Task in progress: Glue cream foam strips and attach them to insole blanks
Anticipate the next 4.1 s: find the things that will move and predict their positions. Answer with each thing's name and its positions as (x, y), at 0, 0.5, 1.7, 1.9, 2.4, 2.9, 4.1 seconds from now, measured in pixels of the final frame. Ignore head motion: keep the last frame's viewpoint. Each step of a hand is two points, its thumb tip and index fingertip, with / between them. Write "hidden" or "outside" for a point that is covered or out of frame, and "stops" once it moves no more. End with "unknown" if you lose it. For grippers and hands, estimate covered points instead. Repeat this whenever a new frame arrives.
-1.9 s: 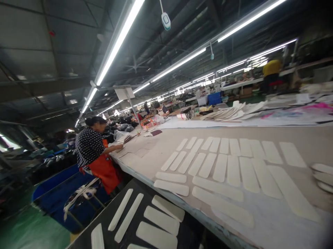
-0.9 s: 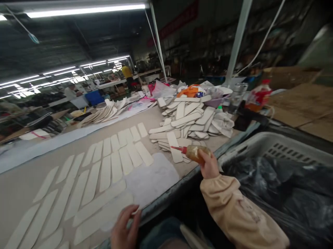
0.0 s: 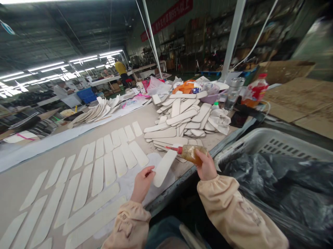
glue squeeze bottle with red nozzle: (193, 154) (178, 165) (157, 184) (156, 185) (174, 165) (179, 160) (157, 184)
cream foam strip: (164, 167) (152, 169) (149, 178) stops
left hand: (154, 172)/(154, 168) (146, 184)/(148, 179) (143, 209)/(146, 202) (143, 209)/(146, 203) (144, 207)/(145, 202) stops
right hand: (197, 150)/(197, 149) (180, 163)/(184, 157) (157, 184)/(161, 175) (157, 184)/(160, 175) (175, 164)/(179, 158) (179, 159)/(184, 153) (157, 183)/(161, 173)

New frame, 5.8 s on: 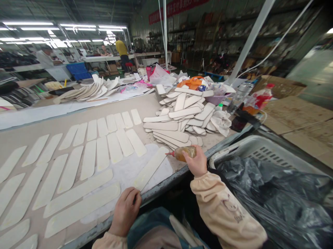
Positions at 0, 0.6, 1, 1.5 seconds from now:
glue squeeze bottle with red nozzle: (185, 153) (163, 176) (179, 157) (185, 152)
right hand: (185, 151)/(190, 147) (162, 175)/(166, 166) (179, 155)/(183, 150) (189, 149)/(189, 147)

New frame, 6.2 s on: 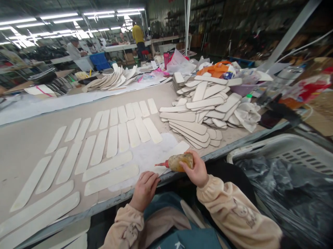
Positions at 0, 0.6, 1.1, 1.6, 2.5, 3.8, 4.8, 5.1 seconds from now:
glue squeeze bottle with red nozzle: (180, 163) (174, 164) (172, 165) (184, 157) (182, 164) (179, 166) (202, 142) (206, 144)
right hand: (182, 162)/(186, 154) (175, 165)/(179, 156) (173, 165)/(178, 158) (186, 156)/(190, 151) (183, 162)/(187, 156) (180, 164)/(183, 160) (203, 140)/(209, 138) (207, 142)/(212, 141)

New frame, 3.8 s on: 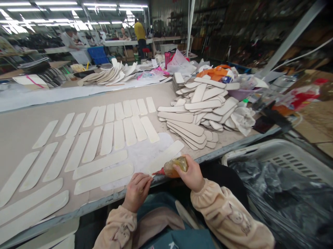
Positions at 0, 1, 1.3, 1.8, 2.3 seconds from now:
glue squeeze bottle with red nozzle: (175, 167) (198, 143) (202, 146) (190, 157) (198, 147)
right hand: (176, 165)/(180, 160) (200, 141)/(205, 140) (204, 144)/(209, 143) (191, 155)/(195, 152) (200, 145)/(205, 144)

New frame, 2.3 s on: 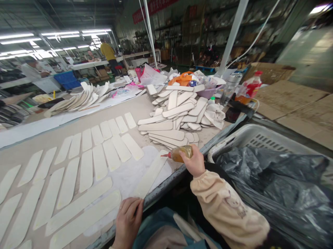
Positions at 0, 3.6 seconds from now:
cream foam strip: (150, 175) (149, 184)
left hand: (142, 204)/(143, 201) (136, 213)/(135, 210)

